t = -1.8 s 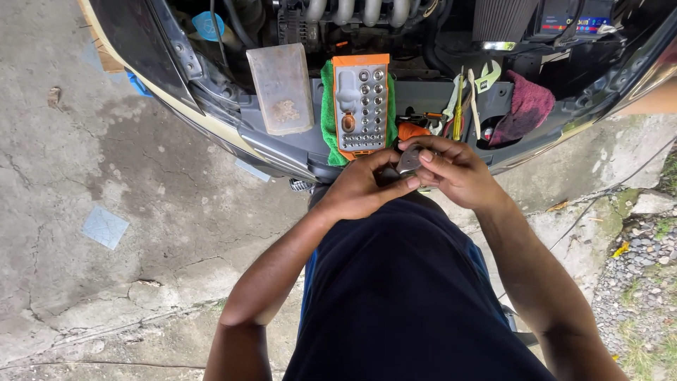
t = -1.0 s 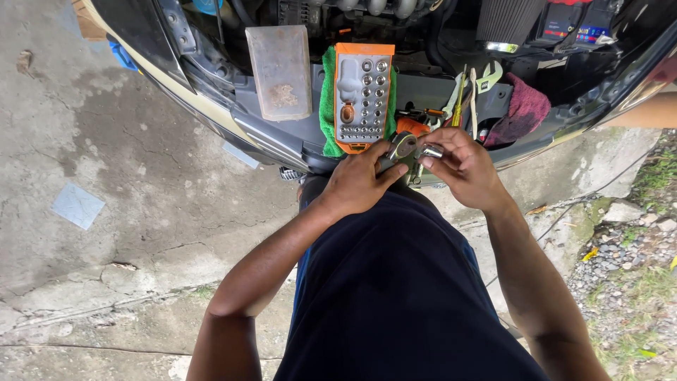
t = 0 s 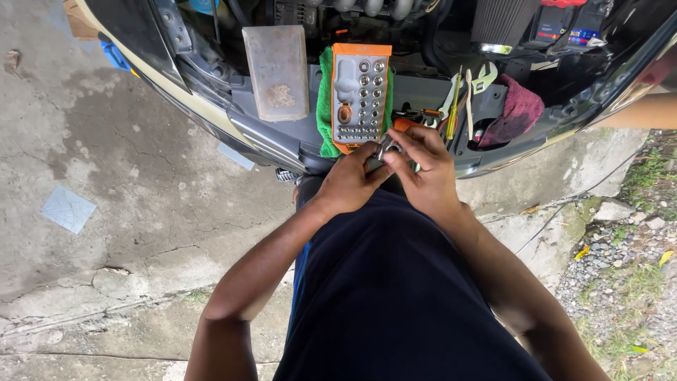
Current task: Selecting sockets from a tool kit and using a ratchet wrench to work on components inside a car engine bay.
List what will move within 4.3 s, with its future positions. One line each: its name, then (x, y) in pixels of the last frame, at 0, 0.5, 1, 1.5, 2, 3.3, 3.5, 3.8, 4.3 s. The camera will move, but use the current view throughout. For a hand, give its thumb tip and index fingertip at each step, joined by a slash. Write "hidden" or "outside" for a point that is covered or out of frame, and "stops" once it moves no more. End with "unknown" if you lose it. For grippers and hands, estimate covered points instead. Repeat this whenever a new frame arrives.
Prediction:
ratchet wrench with grey and orange handle: (379, 155) (379, 156) (392, 153) (403, 151) (411, 74) outside outside outside outside
chrome socket: (394, 151) (399, 153) (414, 142) (413, 135) (391, 58) hidden hidden hidden hidden
left hand: (387, 168)/(384, 159) (388, 169)/(383, 158) (401, 165)/(392, 152) (411, 182)/(413, 162) (258, 104)/(255, 113) outside outside outside outside
right hand: (388, 151)/(393, 127) (402, 148)/(389, 129) (418, 145)/(413, 124) (407, 145)/(384, 141) (400, 74)/(405, 81) outside outside outside outside

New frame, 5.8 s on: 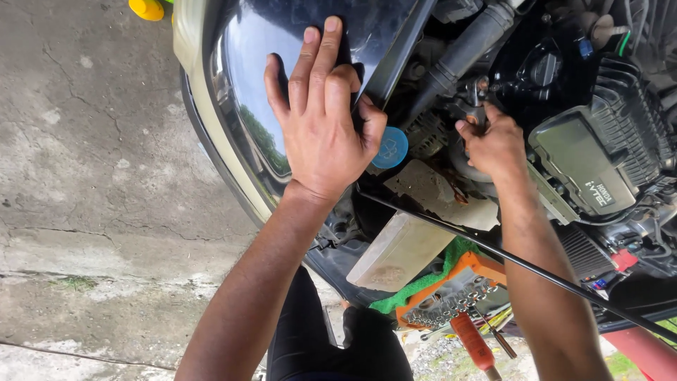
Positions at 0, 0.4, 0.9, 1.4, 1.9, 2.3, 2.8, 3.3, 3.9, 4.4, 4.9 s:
ratchet wrench with grey and orange handle: (478, 111) (458, 116) (477, 122) (473, 115) (459, 122) (454, 123) (467, 119) (474, 113) (457, 119) (478, 147) (518, 157)
chrome socket: hidden hidden hidden hidden hidden hidden hidden hidden hidden (508, 124) (543, 117)
left hand: (363, 99)/(355, 90) (364, 100)/(354, 95) (364, 107)/(355, 93) (359, 109)/(351, 91) (358, 108)/(346, 88) (358, 110)/(347, 91) (362, 112)/(350, 90) (357, 109)/(352, 100) (360, 113)/(353, 98) (361, 112)/(354, 109) (362, 120)/(356, 108)
right hand: (458, 123)/(472, 110) (440, 110)/(445, 112) (456, 128)/(467, 122) (455, 124)/(472, 108) (443, 123)/(454, 119) (436, 121)/(446, 118) (448, 119)/(457, 114) (455, 120)/(462, 116) (440, 115)/(443, 115) (471, 140)/(471, 139) (503, 165)/(517, 140)

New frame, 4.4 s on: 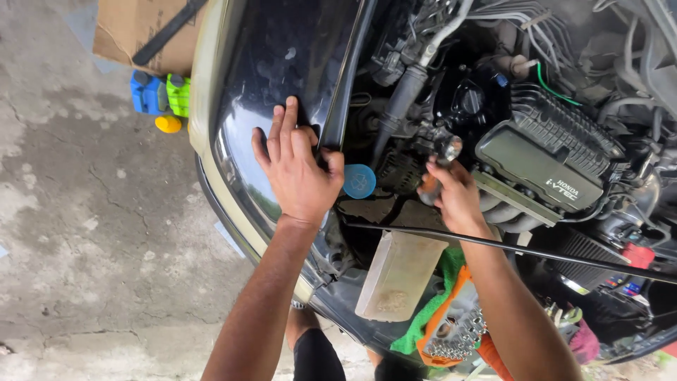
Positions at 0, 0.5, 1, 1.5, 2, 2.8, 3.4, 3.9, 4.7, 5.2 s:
ratchet wrench with grey and orange handle: (438, 169) (462, 166) (348, 132) (329, 140) (322, 148) (323, 151) (323, 149) (321, 152) hidden hidden
chrome socket: (455, 146) (467, 132) (321, 101) (284, 120) (279, 138) (282, 146) (284, 149) (282, 149) hidden hidden
left hand: (325, 154)/(317, 151) (327, 159)/(318, 150) (328, 153)/(332, 143) (325, 147)/(322, 130) (322, 151)/(309, 120) (324, 153)/(318, 140) (323, 152)/(315, 128) (320, 155)/(317, 135) unknown
right hand: (430, 165)/(432, 165) (452, 174)/(457, 153) (353, 152)/(339, 111) (341, 181)/(322, 121) (347, 184)/(328, 135) (417, 66)/(423, 50) (431, 71)/(415, 63) (492, 168)/(498, 149) outside unknown

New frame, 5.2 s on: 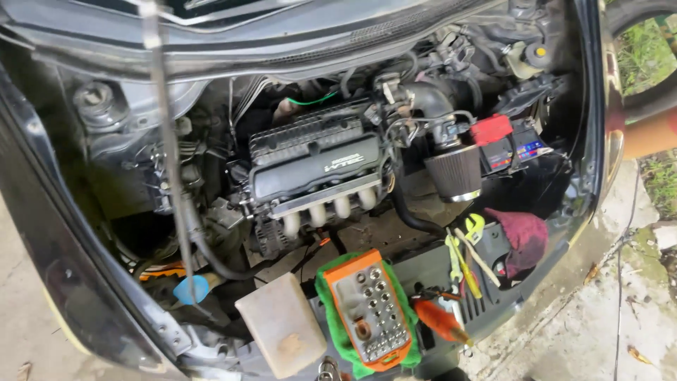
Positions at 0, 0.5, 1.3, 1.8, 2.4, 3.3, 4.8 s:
ratchet wrench with grey and orange handle: hidden (414, 378) (501, 336) (517, 321) (556, 244) (547, 241) (536, 181)
chrome socket: hidden (392, 367) (490, 331) (496, 317) (540, 241) (529, 238) (522, 181)

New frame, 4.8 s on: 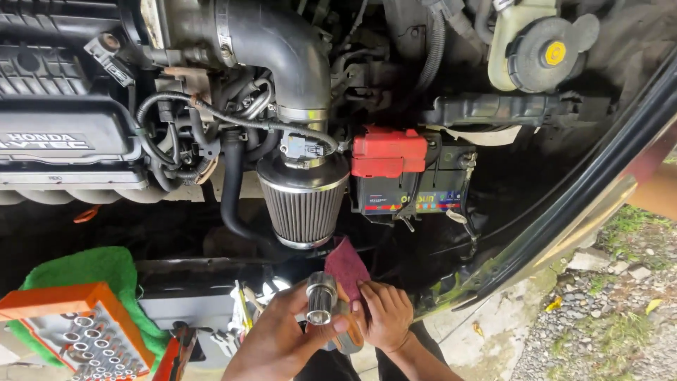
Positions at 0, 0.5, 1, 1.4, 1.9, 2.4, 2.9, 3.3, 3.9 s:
ratchet wrench with grey and orange handle: (336, 321) (367, 311) (388, 322) (449, 266) (457, 211) (441, 186) (386, 60) (363, 40) (415, 47)
chrome socket: (319, 308) (363, 299) (393, 303) (454, 229) (465, 154) (405, 89) (350, 30) hidden hidden
left hand: (350, 317)/(347, 305) (384, 315)/(372, 303) (395, 323)/(383, 319) (371, 285)/(359, 281) (351, 261)/(345, 273) (347, 264)/(342, 280) (344, 269)/(339, 279) (339, 267)/(333, 281) (338, 265)/(332, 278)
right hand: (356, 300)/(359, 285) (359, 304)/(365, 290) (403, 322)/(382, 281) (455, 288)/(433, 272) (475, 219)/(430, 196) (456, 196)/(434, 169) (367, 64)/(373, 49) (356, 22)/(359, 31) (412, 38)/(406, 38)

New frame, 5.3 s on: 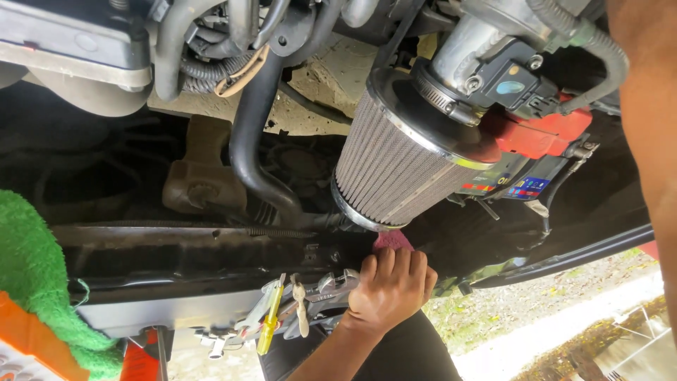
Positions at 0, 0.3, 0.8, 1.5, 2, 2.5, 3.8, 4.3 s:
right hand: (440, 142)/(440, 142) (446, 106)/(449, 104) (506, 27)/(512, 14) (507, 5)/(500, 13) outside outside outside outside

